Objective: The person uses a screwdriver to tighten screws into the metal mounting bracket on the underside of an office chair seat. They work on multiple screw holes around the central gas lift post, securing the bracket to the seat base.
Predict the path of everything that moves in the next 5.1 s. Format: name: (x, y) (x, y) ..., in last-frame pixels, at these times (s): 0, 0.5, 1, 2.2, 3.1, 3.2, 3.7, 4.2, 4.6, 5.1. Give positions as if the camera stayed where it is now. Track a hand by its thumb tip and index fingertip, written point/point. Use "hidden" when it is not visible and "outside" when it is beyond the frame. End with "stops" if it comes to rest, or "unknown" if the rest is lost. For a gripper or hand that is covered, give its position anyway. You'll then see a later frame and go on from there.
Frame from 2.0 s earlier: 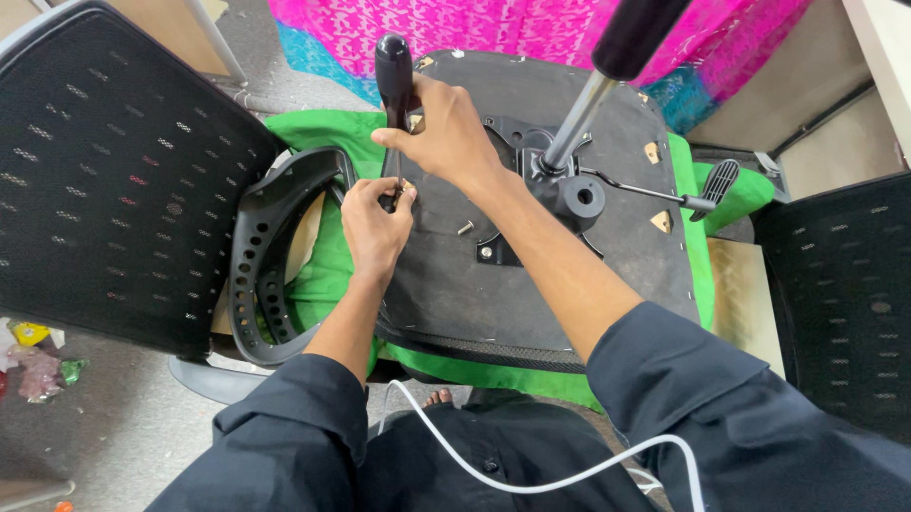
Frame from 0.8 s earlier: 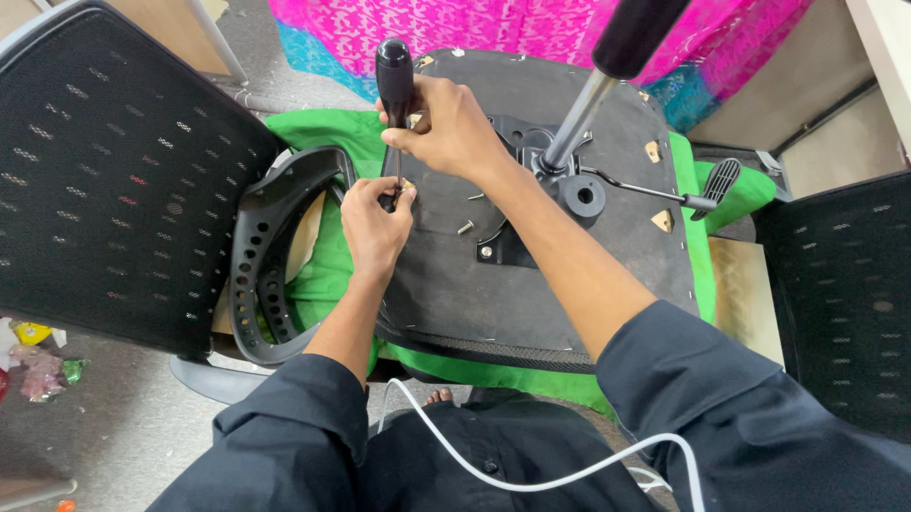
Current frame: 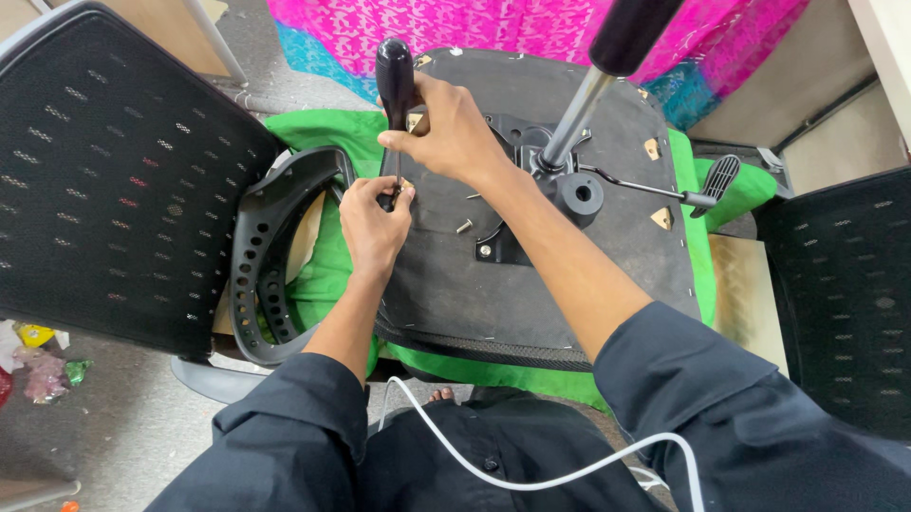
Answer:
right hand: (385, 140)/(398, 105) (388, 141)/(392, 102) (386, 145)/(388, 105) (391, 131)/(393, 113) (392, 131)/(398, 109) (394, 128)/(391, 96) (384, 122)/(397, 97) (389, 130)/(394, 93) (384, 138)/(405, 113) (397, 137)/(413, 117)

